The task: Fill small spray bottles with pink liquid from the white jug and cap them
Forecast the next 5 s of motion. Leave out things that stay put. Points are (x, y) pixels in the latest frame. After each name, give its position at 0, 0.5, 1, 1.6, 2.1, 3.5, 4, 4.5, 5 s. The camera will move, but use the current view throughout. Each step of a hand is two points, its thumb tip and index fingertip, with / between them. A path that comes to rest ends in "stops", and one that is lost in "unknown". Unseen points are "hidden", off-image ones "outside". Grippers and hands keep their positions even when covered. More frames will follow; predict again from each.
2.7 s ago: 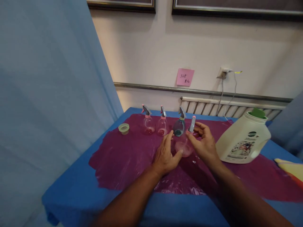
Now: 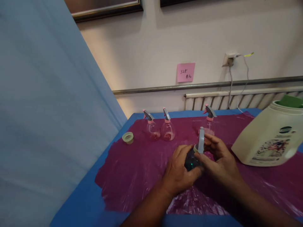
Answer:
teal spray bottle: (192, 160) (193, 159) (192, 159) (192, 158) (194, 158) hidden (202, 160) (198, 156) (195, 152)
grey and green spray head: (201, 141) (197, 141) (197, 142) (198, 141) (199, 140) (159, 183) (129, 180) (134, 172) (134, 172)
left hand: (202, 168)/(195, 147) (202, 166)/(196, 149) (201, 167)/(191, 145) (204, 167)/(190, 143) (206, 167)/(191, 141) unknown
right hand: (196, 153)/(203, 135) (197, 152)/(202, 134) (196, 153)/(203, 134) (197, 152)/(203, 133) (199, 152)/(203, 131) (180, 176)/(173, 160) (139, 173)/(133, 175) (193, 188)/(180, 177) (301, 136)/outside

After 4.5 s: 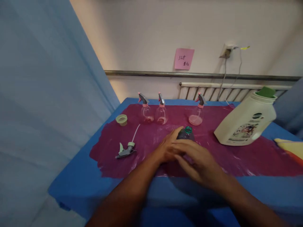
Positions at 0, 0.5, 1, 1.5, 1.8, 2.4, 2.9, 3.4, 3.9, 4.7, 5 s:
white jug with green spout: (247, 120) (247, 120) (245, 119) (242, 126) (237, 128) (239, 124) (243, 123) (244, 122) (245, 121) stops
right hand: (178, 157)/(168, 149) (262, 123)/(277, 119) (252, 118)/(251, 120) (257, 118)/(255, 117) (249, 115)/(249, 114) (251, 109)/(253, 108) (254, 108)/(258, 107) (256, 106)/(259, 106) (257, 105)/(261, 104) stops

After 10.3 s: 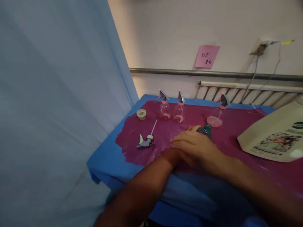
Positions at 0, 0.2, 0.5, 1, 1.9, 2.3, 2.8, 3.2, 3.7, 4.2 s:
grey and green spray head: (145, 142) (142, 143) (141, 143) (203, 97) (209, 115) stops
right hand: (177, 151)/(168, 149) (149, 142)/(148, 143) (145, 143)/(145, 143) (197, 112)/(196, 99) (207, 123)/(204, 120) (210, 125)/(203, 122) (206, 126)/(203, 120) (201, 126)/(207, 123) (208, 125)/(210, 118) (205, 127)/(212, 116)

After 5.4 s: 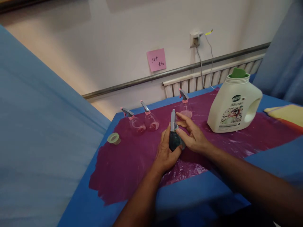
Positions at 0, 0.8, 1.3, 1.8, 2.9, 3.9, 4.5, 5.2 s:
teal spray bottle: (176, 141) (176, 141) (176, 141) (180, 139) (168, 118) (167, 114) stops
grey and green spray head: (173, 120) (174, 121) (174, 121) (176, 118) (165, 102) (166, 100) stops
clear pink spray bottle: (151, 122) (151, 122) (151, 122) (151, 122) (151, 122) (178, 141) stops
grey and pink spray head: (145, 107) (145, 107) (145, 107) (145, 107) (145, 107) (173, 119) (174, 123) (174, 124)
left hand: (182, 146)/(173, 126) (182, 146)/(172, 125) (182, 146)/(171, 125) (174, 139)/(165, 124) (174, 141)/(175, 134) (185, 145)/(172, 128) (185, 145)/(177, 130) (185, 145)/(173, 128)
right hand: (175, 131)/(175, 114) (175, 132)/(176, 116) (175, 133)/(176, 124) (173, 128)/(176, 123) (166, 109)/(161, 98) (169, 129)/(172, 117) (176, 133)/(179, 117) (177, 133)/(180, 116)

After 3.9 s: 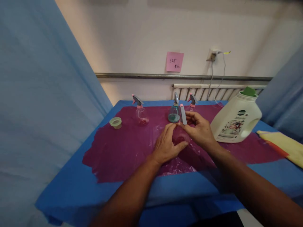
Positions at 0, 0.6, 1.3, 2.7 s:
right hand: (177, 123)/(181, 114) (182, 128)/(187, 116) (182, 129)/(189, 115) (185, 131)/(190, 114)

